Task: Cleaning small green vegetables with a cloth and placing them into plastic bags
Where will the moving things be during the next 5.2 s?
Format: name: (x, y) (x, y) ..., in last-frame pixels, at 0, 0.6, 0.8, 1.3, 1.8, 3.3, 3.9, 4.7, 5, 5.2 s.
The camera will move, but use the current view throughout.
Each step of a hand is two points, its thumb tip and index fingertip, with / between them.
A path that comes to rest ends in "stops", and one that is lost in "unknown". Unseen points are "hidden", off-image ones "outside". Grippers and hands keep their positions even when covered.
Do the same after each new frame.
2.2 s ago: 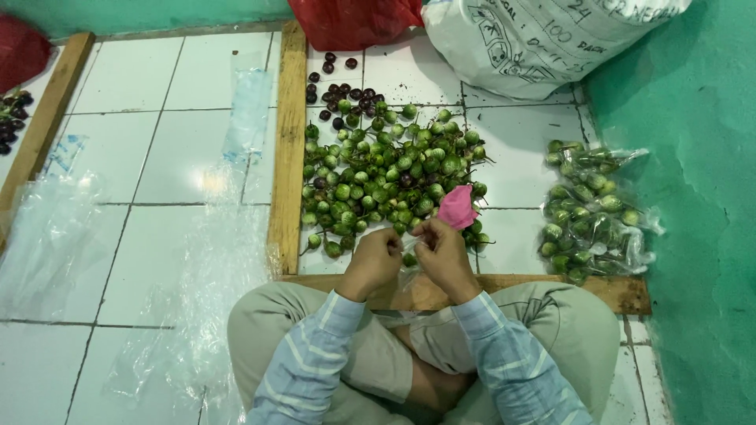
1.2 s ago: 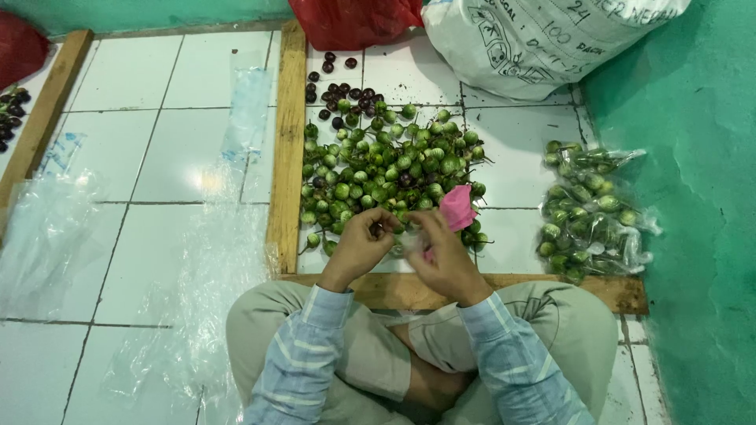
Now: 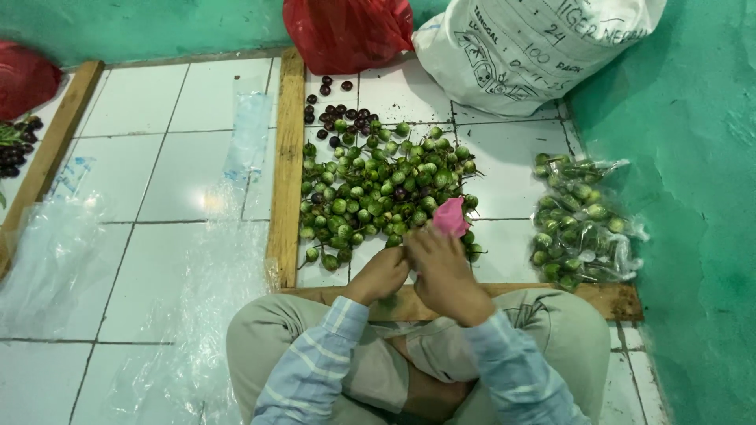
small clear plastic bag of green vegetables: (404, 281) (399, 270) (426, 216) (408, 298) (408, 268) (410, 252) (408, 257) (561, 224) (574, 243) (569, 248)
left hand: (406, 261)/(412, 268) (392, 259)/(392, 263) (409, 241)/(412, 230) (402, 281)/(412, 278) (404, 257)/(406, 253) (416, 243)/(414, 240) (409, 241)/(407, 243) (548, 232)/(539, 215) (572, 262)/(560, 245) (573, 270)/(552, 247)
right hand: (423, 274)/(407, 240) (405, 261)/(412, 271) (413, 250)/(415, 274) (401, 277)/(393, 277) (411, 254)/(403, 245) (417, 245)/(416, 219) (413, 255)/(408, 231) (593, 212)/(601, 202) (586, 247)/(592, 253) (584, 244)/(591, 259)

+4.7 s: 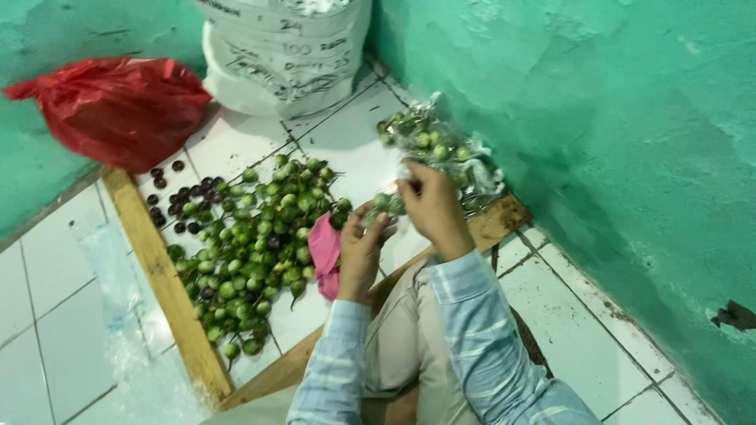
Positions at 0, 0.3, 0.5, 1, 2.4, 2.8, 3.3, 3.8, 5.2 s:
small clear plastic bag of green vegetables: (387, 203) (440, 190) (438, 197) (456, 169) hidden hidden hidden hidden hidden
pink cloth: (325, 253) (325, 253) (325, 253) (325, 253) (314, 241) (326, 267) (310, 301) (321, 248) (305, 273)
left hand: (385, 215)/(375, 201) (447, 208)/(432, 198) (450, 215)/(428, 203) (460, 191)/(442, 168) (309, 282)/(286, 262) (296, 294)/(294, 293) (267, 291)/(274, 292) (271, 289)/(264, 284) (265, 290)/(272, 287)
right hand: (397, 182)/(403, 165) (448, 189)/(459, 188) (443, 189)/(462, 194) (464, 163)/(481, 148) (299, 253)/(301, 250) (311, 241)/(310, 241) (272, 304)/(282, 308) (304, 237)/(304, 248) (278, 258)/(291, 284)

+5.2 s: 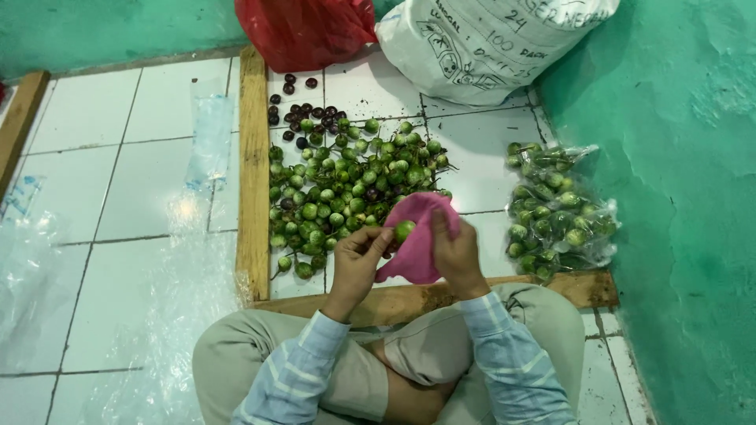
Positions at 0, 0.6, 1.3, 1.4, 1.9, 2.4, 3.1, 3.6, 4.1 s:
pink cloth: (421, 238) (412, 253) (419, 251) (429, 235) (408, 248) (419, 239) (422, 228) (425, 230) (400, 265)
small round green eggplant: (403, 231) (402, 235) (401, 239) (396, 231) (393, 237) (390, 242) (391, 241) (391, 248) (381, 263)
left hand: (391, 232)/(396, 234) (402, 241)/(406, 248) (393, 238)/(396, 235) (383, 233)/(386, 230) (399, 242)/(397, 232) (377, 231)/(386, 229) (404, 247)/(387, 225) (397, 249)/(389, 242) (380, 258)/(379, 260)
right hand: (433, 212)/(421, 241) (421, 220)/(413, 250) (411, 219)/(413, 251) (443, 205)/(430, 237) (400, 220)/(400, 244) (431, 218)/(420, 234) (431, 200)/(409, 231) (425, 219)/(419, 232) (397, 257)/(397, 260)

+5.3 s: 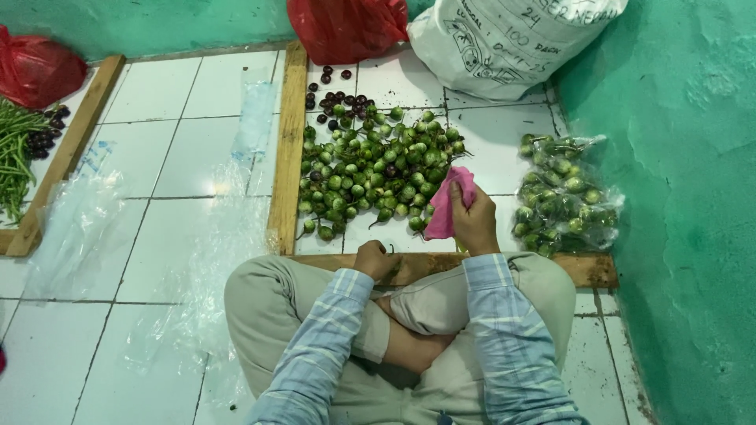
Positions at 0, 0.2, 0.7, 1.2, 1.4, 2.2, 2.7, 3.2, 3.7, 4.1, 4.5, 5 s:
pink cloth: (449, 202) (462, 200) (490, 184) (486, 173) (488, 174) (433, 190) (418, 183) (417, 197) (408, 198) (415, 187) (410, 199) (414, 190)
small round green eggplant: hidden hidden hidden hidden hidden (420, 178) (405, 186) (410, 197) (407, 195) stops
left hand: (400, 256)/(384, 254) (396, 244)/(382, 242) (402, 209)/(398, 206) (414, 198)/(406, 186) (413, 198)/(407, 183) (424, 193)/(425, 168) (409, 200)/(399, 178) (412, 205)/(406, 188) (407, 206)/(402, 192) (398, 196)/(401, 181) (412, 206)/(408, 190) (395, 190)/(395, 187)
right hand: (454, 186)/(452, 201) (469, 180)/(466, 198) (510, 150)/(498, 171) (517, 146)/(502, 156) (519, 150)/(506, 158) (421, 181)/(419, 189) (419, 178)/(402, 194) (415, 189)/(410, 185) (404, 195)/(403, 199) (422, 173)/(409, 182) (409, 190)/(405, 188) (431, 174)/(417, 195)

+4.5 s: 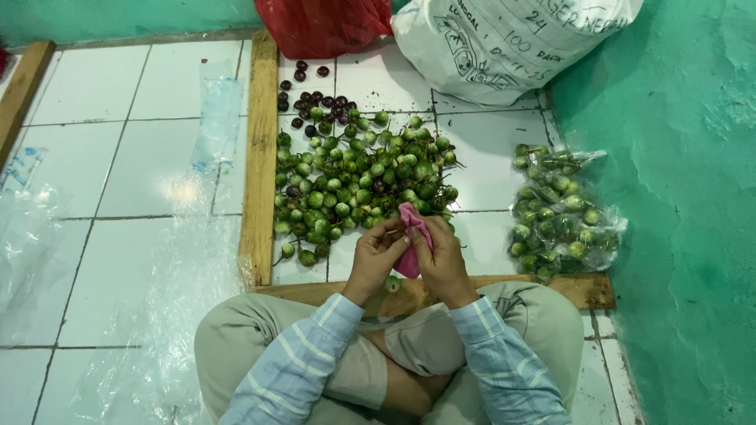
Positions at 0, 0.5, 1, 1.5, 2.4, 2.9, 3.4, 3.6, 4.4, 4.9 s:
pink cloth: (412, 238) (418, 231) (417, 244) (410, 220) (426, 226) (460, 217) (468, 219) (466, 219) (467, 217) (452, 217)
small round green eggplant: (401, 226) (398, 226) (403, 227) (402, 231) (400, 238) (372, 289) stops
left hand: (411, 239)/(405, 220) (390, 220)/(390, 214) (406, 234)/(405, 227) (414, 245)/(411, 228) (402, 233)/(405, 240) (375, 290)/(366, 283) (378, 294)/(368, 291) (380, 293)/(366, 290) (365, 258)/(349, 245) (383, 233)/(371, 219)
right hand: (411, 229)/(405, 224) (438, 213)/(421, 235) (413, 224)/(407, 218) (401, 230)/(400, 224) (416, 226)/(419, 247) (466, 211)/(460, 229) (470, 210)/(462, 231) (468, 210)/(462, 232) (477, 204)/(465, 211) (463, 209)/(451, 217)

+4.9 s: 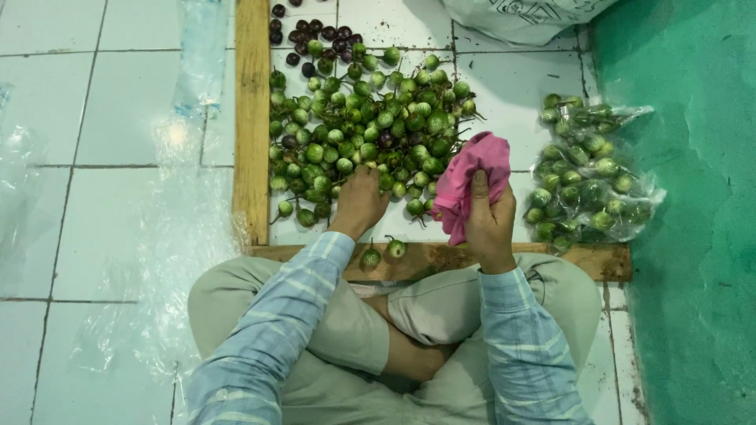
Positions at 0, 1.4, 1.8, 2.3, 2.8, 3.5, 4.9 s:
pink cloth: (470, 183) (446, 191) (435, 198) (429, 198) (433, 200) (436, 195) (437, 205)
small round green eggplant: hidden (422, 188) (420, 190) (417, 191) (415, 192) hidden (387, 206)
left hand: (388, 193)/(375, 177) (422, 206)/(422, 184) (413, 193)/(417, 178) (406, 190)/(408, 177) (406, 188)/(409, 176) (422, 215)/(410, 167) (377, 223)/(362, 224)
right hand: (484, 175)/(470, 183) (455, 174)/(430, 200) (424, 196)/(422, 217) (417, 199)/(423, 208) (421, 199)/(423, 215) (413, 189)/(417, 203) (429, 198)/(430, 210)

